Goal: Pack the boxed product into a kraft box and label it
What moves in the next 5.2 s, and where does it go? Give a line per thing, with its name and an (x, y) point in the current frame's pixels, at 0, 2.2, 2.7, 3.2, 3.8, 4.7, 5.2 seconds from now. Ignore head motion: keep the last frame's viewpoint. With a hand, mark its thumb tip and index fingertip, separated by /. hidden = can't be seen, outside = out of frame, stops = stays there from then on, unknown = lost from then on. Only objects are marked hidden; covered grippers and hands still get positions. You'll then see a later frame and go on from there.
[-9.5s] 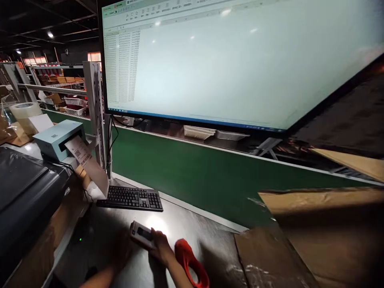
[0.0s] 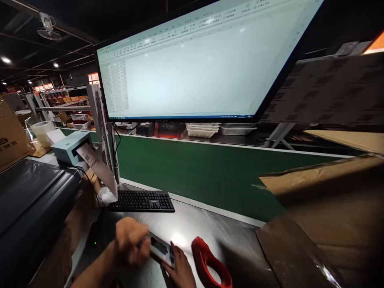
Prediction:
kraft shipping box: hidden (161, 255) outside outside outside outside outside
orange tape dispenser: (211, 264) (211, 264) (211, 264) (211, 264) (211, 264) (197, 262) outside
left hand: (142, 241)/(146, 230) (125, 233)/(125, 223) (141, 262)/(143, 250) unknown
right hand: (166, 261)/(169, 244) (209, 240)/(215, 239) outside outside outside (190, 262)/(198, 275) outside

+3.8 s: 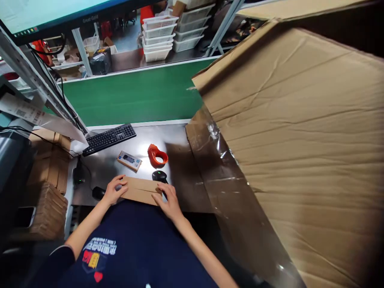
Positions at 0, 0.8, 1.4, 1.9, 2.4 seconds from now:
kraft shipping box: (141, 190) (137, 196) (132, 196) (132, 196) (131, 199)
orange tape dispenser: (157, 156) (152, 157) (135, 201) (141, 206) (141, 203)
left hand: (127, 188)/(126, 184) (123, 190)/(123, 182) (128, 188)/(129, 181) (130, 189)/(128, 194) (109, 177)/(108, 179)
right hand: (155, 195)/(155, 188) (149, 159)/(154, 163) (139, 213)/(141, 211) (144, 215)/(147, 215) (144, 212)/(150, 214)

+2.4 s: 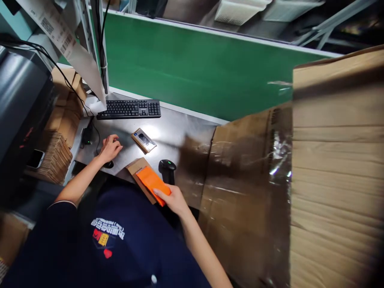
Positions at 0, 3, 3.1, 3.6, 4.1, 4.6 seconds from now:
small white product box: (143, 141) (143, 141) (143, 141) (143, 141) (145, 139) (152, 135)
kraft shipping box: (140, 176) (144, 158) (141, 158) (142, 168) (139, 160) (141, 162)
orange tape dispenser: (154, 185) (167, 185) (162, 185) (197, 174) stops
left hand: (121, 148)/(119, 149) (144, 176)/(145, 180) (142, 177)/(145, 178) (119, 167)/(126, 158) (121, 167)/(128, 139) (123, 167)/(130, 144)
right hand: (152, 192)/(154, 194) (160, 191)/(158, 188) (165, 191)/(163, 189) (189, 153)/(197, 147) (150, 143)/(154, 142) (151, 144)/(155, 136)

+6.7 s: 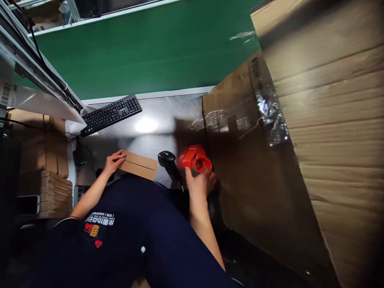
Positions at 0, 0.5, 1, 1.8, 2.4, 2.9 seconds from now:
kraft shipping box: (139, 166) (145, 162) (143, 161) (141, 158) (145, 161) (140, 164)
orange tape dispenser: (195, 161) (193, 151) (180, 157) (156, 169) stops
left hand: (124, 159)/(125, 157) (139, 151)/(141, 142) (140, 151)/(140, 145) (126, 139)/(124, 141) (134, 148)/(134, 145) (132, 147)/(137, 141)
right hand: (183, 166)/(196, 162) (183, 152)/(184, 155) unknown

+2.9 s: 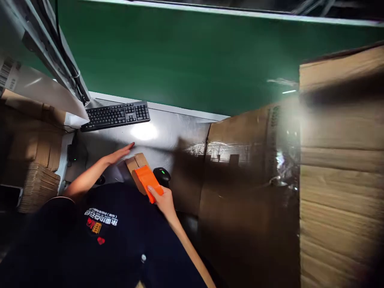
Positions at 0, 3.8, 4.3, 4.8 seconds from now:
orange tape dispenser: (148, 183) hidden hidden (194, 181)
left hand: (132, 155)/(137, 148) outside outside (82, 121)/(83, 119)

